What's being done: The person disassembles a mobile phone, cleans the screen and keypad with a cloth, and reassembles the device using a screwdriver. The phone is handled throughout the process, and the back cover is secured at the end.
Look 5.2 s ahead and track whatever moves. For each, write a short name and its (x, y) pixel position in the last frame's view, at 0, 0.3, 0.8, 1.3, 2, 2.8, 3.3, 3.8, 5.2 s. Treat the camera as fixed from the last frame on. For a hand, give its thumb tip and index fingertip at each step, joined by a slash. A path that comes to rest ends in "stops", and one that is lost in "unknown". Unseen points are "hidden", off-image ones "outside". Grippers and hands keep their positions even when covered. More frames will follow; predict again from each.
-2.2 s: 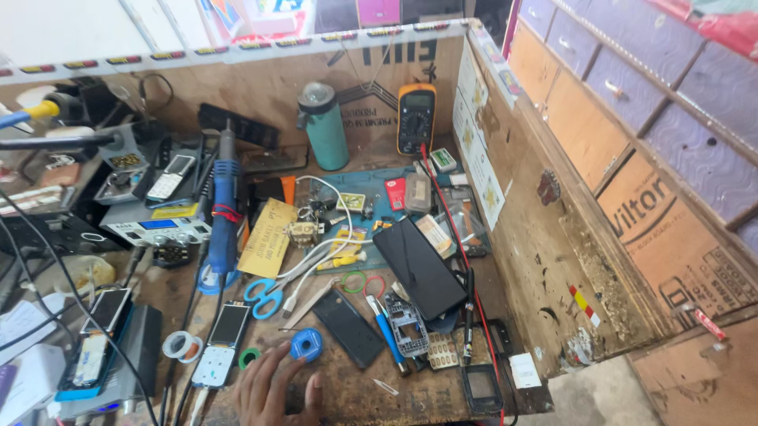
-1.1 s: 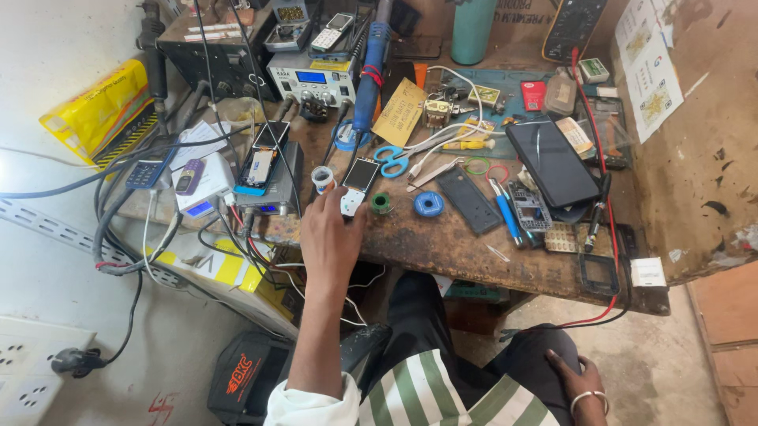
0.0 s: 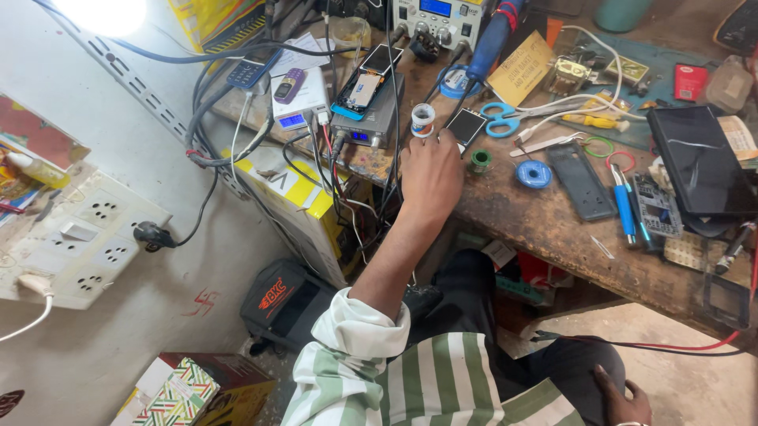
phone board with screen and white keypad: (462, 131) (464, 134) (469, 139) (457, 93) (439, 83) (443, 86) (445, 90) (446, 90) (440, 106)
white charging cable: (411, 275) (411, 275) (411, 275) (439, 231) (426, 222) (426, 223) (427, 223) (426, 221) (464, 195)
left hand: (457, 162)/(443, 147) (460, 163)/(446, 147) (478, 166)/(447, 132) (474, 129)/(462, 90) (455, 122)/(450, 86) (459, 128)/(453, 88) (460, 130)/(456, 92) (460, 132)/(455, 92) (467, 132)/(445, 100)
right hand: (590, 360)/(625, 379) (589, 362)/(625, 382) (589, 364)/(625, 383) (592, 362)/(621, 381) (589, 354)/(621, 369) (592, 356)/(625, 377) (594, 358)/(622, 378) (596, 359)/(625, 378) (459, 189)/(475, 176)

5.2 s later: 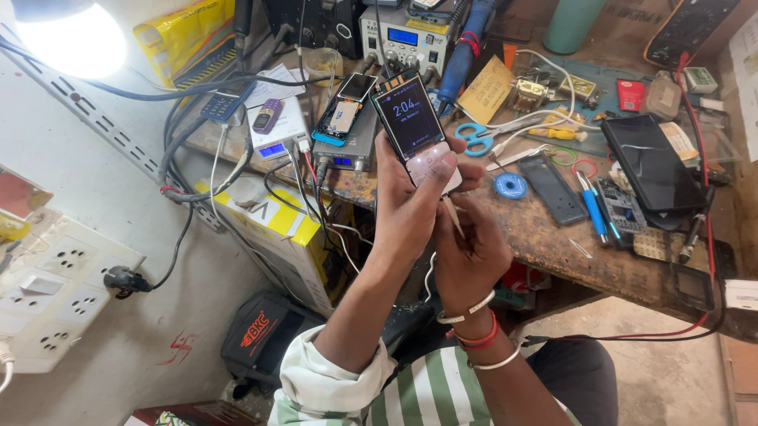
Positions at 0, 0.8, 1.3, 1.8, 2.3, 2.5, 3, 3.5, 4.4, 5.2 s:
phone board with screen and white keypad: (417, 133) (440, 157) (566, 261) (576, 267) (582, 272) (586, 277) (589, 282) (593, 276) (449, 254) (446, 258)
white charging cable: (451, 219) (478, 278) (394, 251) stops
black phone battery: hidden hidden hidden hidden hidden hidden hidden hidden (532, 241) (516, 227)
black phone rear housing frame: hidden hidden hidden (594, 270) (599, 271) (603, 277) (607, 283) (610, 275) (453, 242) (444, 244)
left hand: (447, 157)/(421, 126) (479, 185)/(452, 145) (571, 295)/(567, 228) (588, 286)/(582, 256) (588, 289)/(587, 264) (590, 296)/(590, 268) (592, 296)/(592, 275) (594, 292)/(598, 269) (434, 227)/(470, 231) (432, 257)/(459, 247)
right hand: (442, 210)/(457, 197) (467, 256)/(466, 241) (490, 327)/(619, 274) (492, 320)/(663, 296) (493, 320)/(680, 298) (494, 319)/(693, 305) (494, 319)/(670, 300) (501, 320)/(714, 313) (536, 266)/(542, 251) (451, 292)/(490, 260)

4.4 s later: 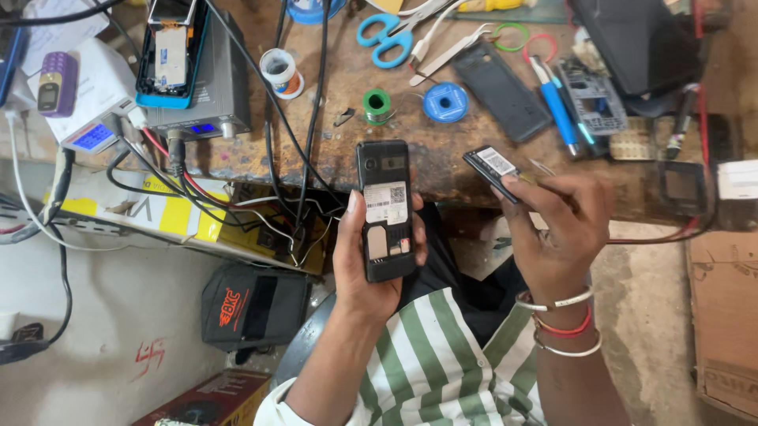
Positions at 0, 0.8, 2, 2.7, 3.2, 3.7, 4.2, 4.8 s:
phone board with screen and white keypad: (386, 225) (384, 237) (482, 281) (484, 279) (499, 266) (494, 248) (487, 242) (475, 252)
black phone battery: (494, 172) (466, 151) stops
black phone rear housing frame: (386, 209) (377, 228) (478, 131) stops
small white cloth: (589, 50) (589, 50) (589, 50) hidden hidden (634, 24) (634, 166) (574, 198)
left hand: (353, 199)/(405, 176) (362, 257)/(397, 201) (454, 259)/(472, 248) (456, 255)/(475, 252) (466, 237)/(483, 231) (462, 219)/(479, 213) (454, 217)/(471, 207) (445, 228)/(461, 219)
right hand: (503, 197)/(510, 181) (405, 283)/(445, 233) (512, 294)/(506, 271) (597, 249)/(610, 242) (589, 58)/(576, 44) outside (698, 144)/(704, 117) (598, 206)/(592, 186)

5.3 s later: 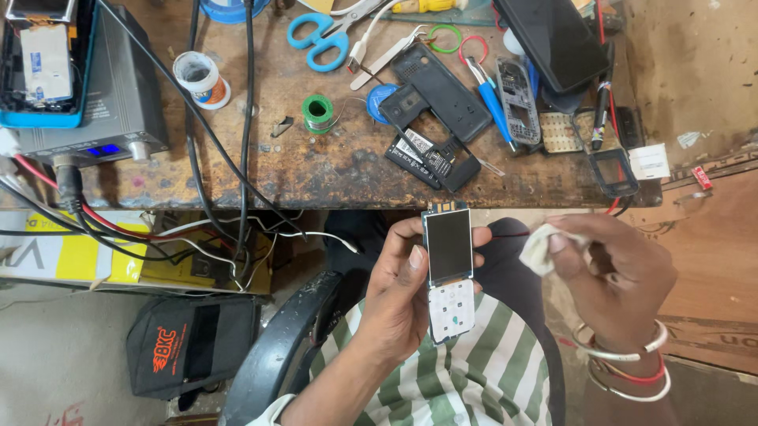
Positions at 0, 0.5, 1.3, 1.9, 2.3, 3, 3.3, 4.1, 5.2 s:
phone board with screen and white keypad: (450, 272) (465, 285) (473, 303) (467, 301) (464, 287) (461, 298) (465, 292) (469, 303) (467, 298)
small white cloth: (545, 248) (480, 262) (478, 247) (468, 240) (458, 288) (462, 277) (493, 245) (473, 255) (545, 218)
left hand: (418, 249)/(436, 222) (440, 256)/(459, 220) (450, 266)/(465, 221) (443, 263)/(461, 220) (441, 262)/(459, 219) (441, 263)/(456, 220) (439, 262)/(457, 215) (445, 268)/(463, 221) (433, 264)/(458, 216)
right hand: (551, 238)/(557, 222) (487, 268)/(488, 241) (478, 271)/(480, 252) (472, 268)/(474, 250) (472, 298)/(463, 277) (467, 280)/(466, 260) (492, 250)/(492, 232) (474, 261)/(478, 245) (545, 216)/(557, 202)

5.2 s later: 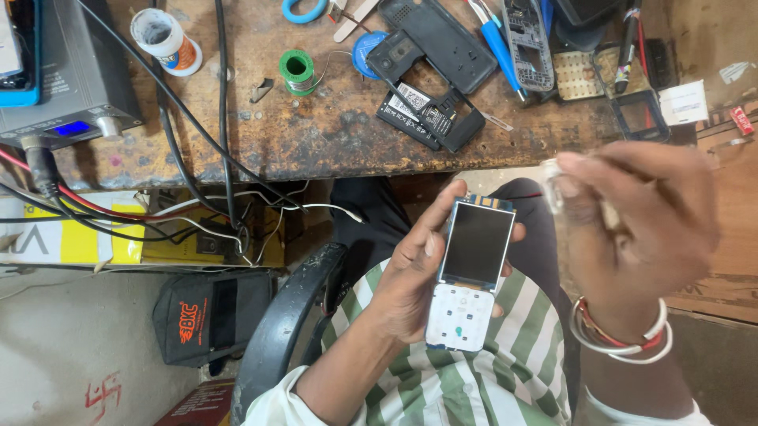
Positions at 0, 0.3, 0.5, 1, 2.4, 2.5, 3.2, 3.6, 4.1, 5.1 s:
phone board with screen and white keypad: (470, 275) (461, 283) (457, 291) (473, 270) (455, 322) (456, 323) (456, 325) (453, 316) (451, 275) (425, 271)
small white cloth: (557, 183) (664, 113) (706, 68) (684, 30) stops
small phone front cover with keypad: (631, 98) (631, 98) (631, 98) (631, 98) (646, 103) (650, 103) (591, 127) (456, 91) stops
black phone front cover with clear window and keypad: (580, 76) (580, 76) (580, 76) (580, 76) (580, 76) (580, 76) (580, 76) (580, 76) (590, 75) (482, 301)
left hand: (431, 239)/(462, 184) (411, 247)/(442, 191) (408, 258)/(437, 200) (436, 281)/(422, 193) (401, 316)/(414, 216) (403, 320)/(416, 216) (406, 316)/(415, 219) (403, 313)/(413, 214) (404, 239)/(435, 171) (426, 277)/(433, 174)
right hand: (560, 181)/(574, 163) (679, 138)/(694, 110) (719, 82)/(707, 69) (595, 250)/(567, 212) (611, 147)/(654, 136) (623, 148)/(696, 128) (600, 170)/(657, 139) (487, 144)/(546, 98) (584, 118)/(589, 106) (515, 371)/(520, 381)

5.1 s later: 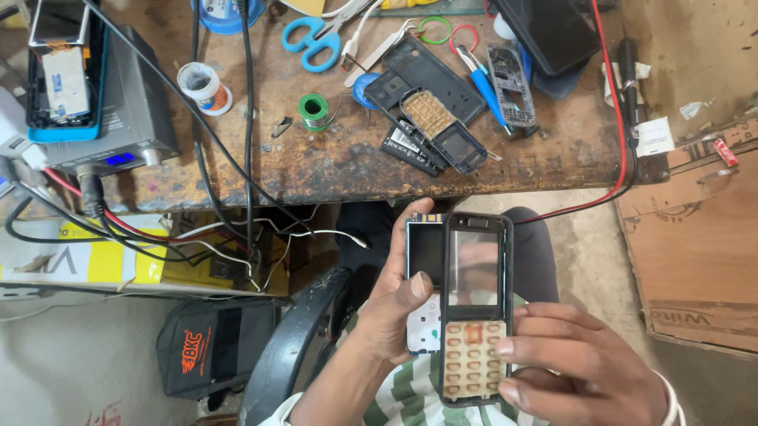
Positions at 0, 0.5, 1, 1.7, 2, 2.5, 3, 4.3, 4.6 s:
phone board with screen and white keypad: (424, 282) (405, 290) (405, 284) (416, 278) (414, 277) (411, 274) (420, 277) (390, 268) (388, 276)
small white cloth: (623, 83) (623, 83) (666, 51) (501, 289) (460, 255) (455, 292) (449, 260) (535, 246) (650, 70)
black phone front cover with clear window and keypad: (476, 309) (454, 315) (455, 302) (466, 300) (463, 296) (457, 296) (470, 307) (445, 296) (445, 331)
left hand: (424, 281)/(429, 199) (423, 306)/(413, 196) (428, 294)/(406, 186) (437, 296)/(414, 197) (433, 290)/(411, 195) (436, 297)/(408, 197) (451, 308)/(415, 199) (422, 318)/(382, 191) (411, 349)/(389, 203)
right hand: (510, 377)/(513, 382) (666, 146)/(677, 126) (682, 50)/(688, 37) (499, 302)/(491, 269) (481, 290)/(467, 257) (475, 314)/(458, 286) (462, 278)/(458, 257) (549, 252)/(554, 237) (649, 123)/(643, 123)

